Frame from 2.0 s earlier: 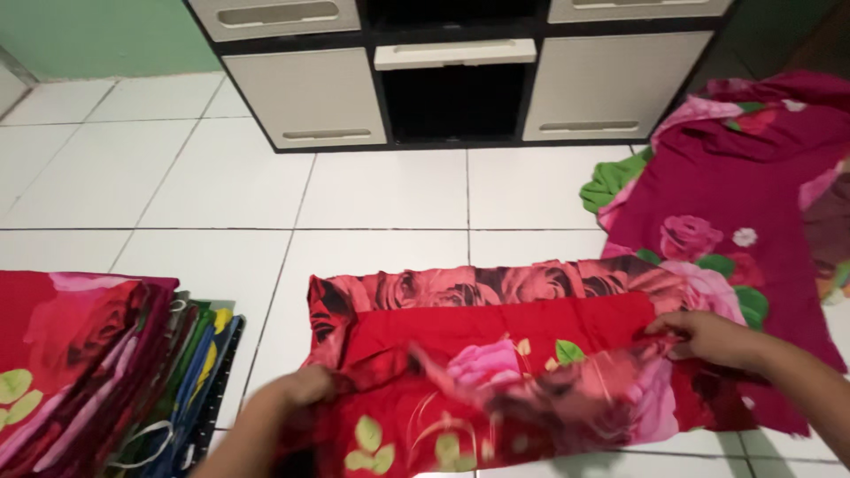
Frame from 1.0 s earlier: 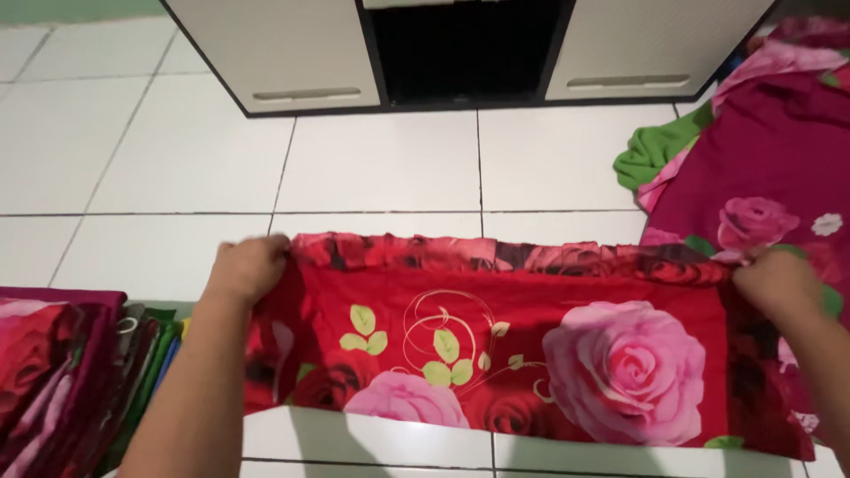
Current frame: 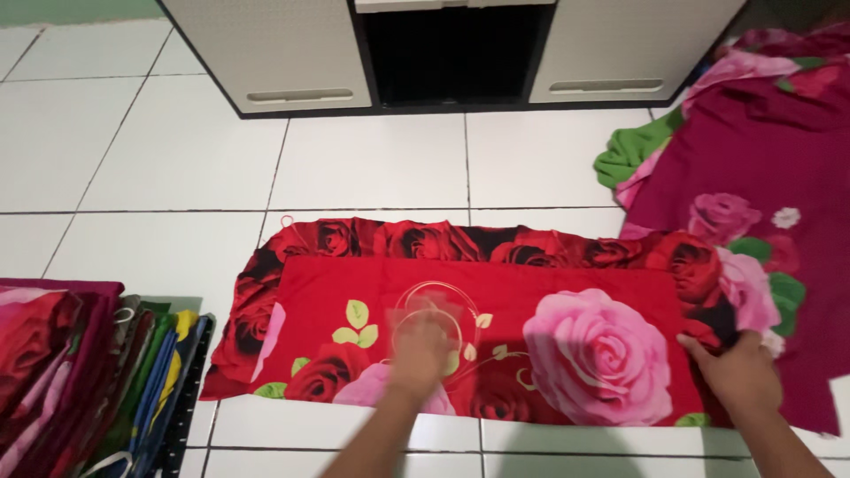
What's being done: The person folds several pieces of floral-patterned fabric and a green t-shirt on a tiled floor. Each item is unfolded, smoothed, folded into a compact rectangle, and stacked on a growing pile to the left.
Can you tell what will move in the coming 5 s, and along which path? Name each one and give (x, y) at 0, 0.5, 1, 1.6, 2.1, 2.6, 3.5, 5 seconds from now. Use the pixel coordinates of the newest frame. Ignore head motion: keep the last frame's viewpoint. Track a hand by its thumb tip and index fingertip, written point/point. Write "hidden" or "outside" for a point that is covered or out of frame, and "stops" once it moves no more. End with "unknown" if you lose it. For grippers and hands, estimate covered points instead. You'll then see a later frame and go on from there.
red rose-print cloth with dark ruffled border: (485, 332) (487, 363) (458, 359) (449, 363) (425, 362) (492, 355) (473, 353) (4, 336)
left hand: (446, 346)/(439, 321) (630, 424)/(634, 393) (499, 351)/(487, 327) (450, 381)/(439, 345) (426, 379)/(422, 348) (566, 397)/(556, 365) (403, 374)/(373, 344) outside
right hand: (683, 341)/(748, 339) (708, 342)/(702, 322) (544, 391)/(544, 354) (604, 372)/(622, 365) (575, 384)/(598, 375) (623, 369)/(614, 327) (524, 388)/(557, 365) outside

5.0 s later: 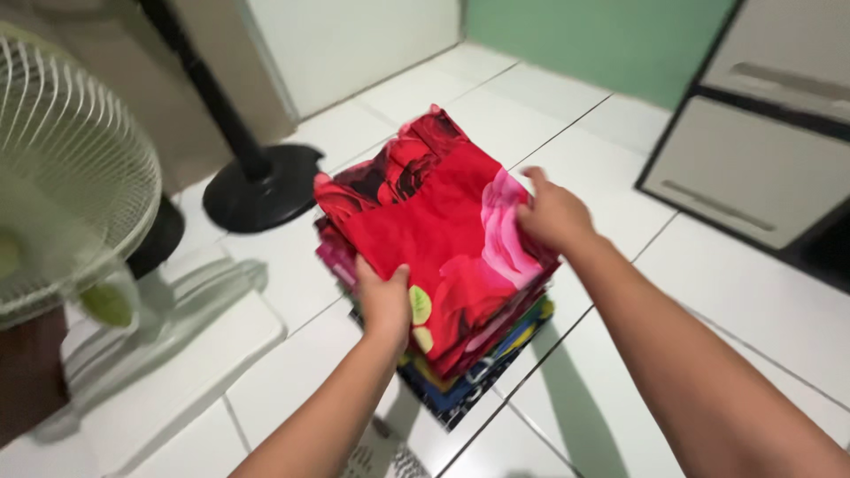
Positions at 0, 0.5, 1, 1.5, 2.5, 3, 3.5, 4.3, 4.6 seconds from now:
left hand: (406, 265)/(381, 245) (414, 263)/(358, 236) (659, 314)/(639, 261) outside outside outside outside (583, 362)/(578, 325) (576, 345)/(548, 313)
right hand: (526, 211)/(531, 180) (528, 228)/(545, 206) (695, 317)/(718, 288) outside outside outside outside outside outside

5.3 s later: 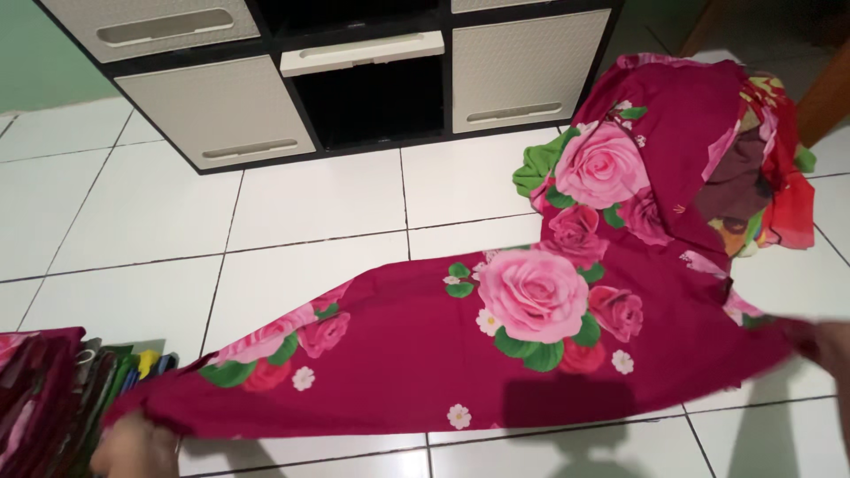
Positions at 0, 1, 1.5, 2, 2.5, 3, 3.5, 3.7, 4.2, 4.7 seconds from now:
magenta floral cloth: (458, 352) (451, 338) (454, 253) (426, 201) (412, 254) (396, 265) (395, 267) (395, 269) (394, 278) (423, 385)
left hand: (167, 406)/(124, 409) (392, 284)/(395, 265) (195, 249)/(201, 233) (215, 195)/(227, 181) (388, 322)/(389, 309) (428, 393)/(425, 362) (417, 399)/(419, 366) (415, 398)/(416, 372) (393, 395)/(393, 372) (358, 461)/(365, 455)
right hand: (789, 274)/(801, 269) (470, 224)/(452, 203) (649, 156)/(644, 150) (655, 144)/(642, 125) (495, 374)/(473, 355) (512, 292)/(519, 283) (496, 291)/(510, 287) (509, 278)/(520, 275) (502, 352)/(471, 322) (548, 385)/(543, 386)

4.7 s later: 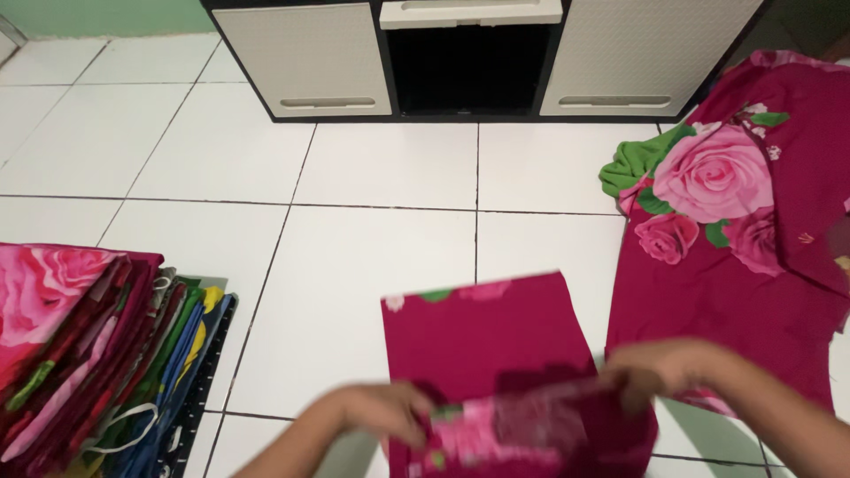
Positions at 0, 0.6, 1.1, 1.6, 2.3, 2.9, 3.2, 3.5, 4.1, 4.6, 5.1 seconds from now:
magenta floral cloth: (498, 378) (493, 375) (480, 350) (489, 328) (316, 206) (86, 273) (97, 281) stops
magenta floral cloth: (730, 246) (730, 246) (730, 246) (730, 246) (730, 246) (730, 246) (730, 246) (730, 246) (730, 246) (778, 239) (782, 175)
left hand: (422, 442)/(426, 437) (406, 338)/(383, 306) (454, 365)/(449, 363) (421, 326)/(414, 318) (104, 297)/(67, 248) outside outside (32, 296)/outside (663, 270)/(657, 224) (723, 242)/(709, 212) (796, 209)/(773, 140)
right hand: (629, 404)/(622, 405) (545, 310)/(560, 278) (529, 357)/(509, 319) (522, 326)/(535, 318) (235, 178)/(226, 156) (43, 268)/(38, 237) (31, 255)/(37, 219) (154, 228)/(158, 194) (754, 260)/(756, 227) outside (723, 230)/(723, 208)

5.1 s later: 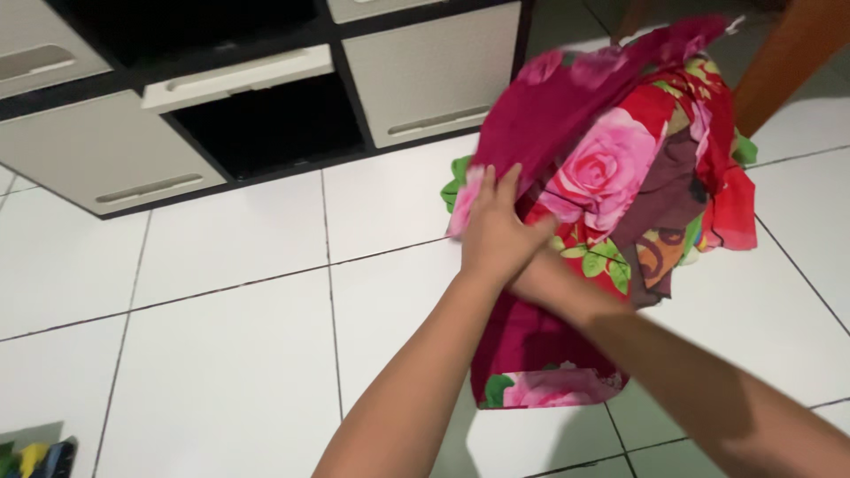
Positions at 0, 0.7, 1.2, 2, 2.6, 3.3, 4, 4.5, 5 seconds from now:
magenta floral cloth: (538, 186) (417, 349) (374, 199) (389, 370) (418, 358) (438, 365) (418, 383) (418, 387) (385, 363)
red cloth with pink rose and leaves: (618, 179) (618, 179) (618, 179) (618, 179) (618, 179) (493, 249) (495, 247) (513, 225) (422, 294)
left hand: (538, 223)/(502, 167) (213, 339)/(217, 336) outside (286, 465)/(287, 428) outside/(340, 426) (282, 438)/(285, 414) (177, 472)/(170, 455) outside (158, 435)/(221, 419)
right hand: (490, 254)/(488, 232) (509, 334)/(513, 330) (539, 234)/(522, 211) (558, 356)/(595, 341) (627, 311)/(634, 292) (451, 421)/(452, 376) (455, 436)/(465, 388) (479, 363)/(496, 349) outside/(187, 434)

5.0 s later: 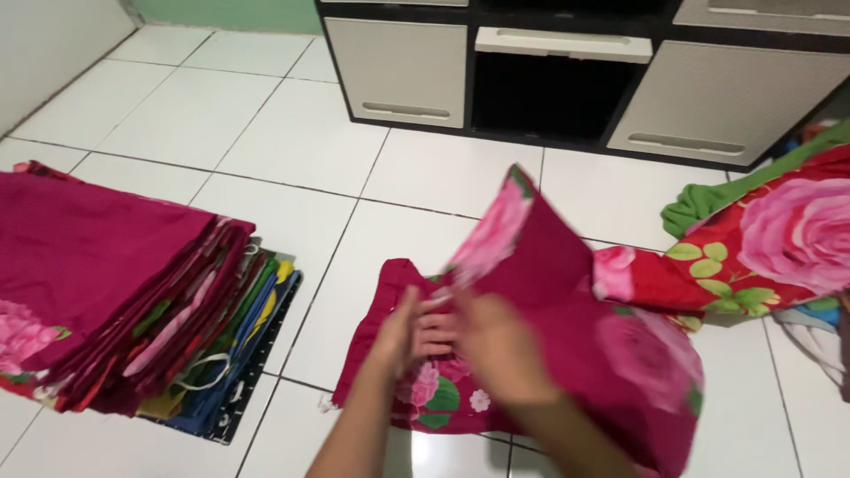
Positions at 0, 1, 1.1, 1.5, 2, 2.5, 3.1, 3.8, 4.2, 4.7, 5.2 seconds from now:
magenta floral cloth: (545, 332) (498, 365) (500, 372) (482, 353) (495, 334) (531, 297) (539, 188) (505, 309) (515, 308) (545, 390) (553, 363)
left hand: (413, 293)/(443, 307) (368, 398)/(360, 396) (369, 390)/(366, 392) (341, 365)/(333, 372) (351, 304)/(361, 310) (324, 230)/(335, 233) (333, 182)/(341, 194) (401, 356)/(416, 324) (412, 366)/(422, 347) (441, 417)/(453, 410) (460, 316)/(457, 285)
right hand: (471, 337)/(465, 298) (583, 472)/(574, 422) outside/(586, 431) (623, 405)/(621, 404) (662, 306)/(671, 305) (770, 297)/(748, 294) (808, 200)/(789, 190) (501, 427)/(489, 395) (520, 425)/(508, 411) (647, 459)/(630, 451) (642, 364)/(655, 357)

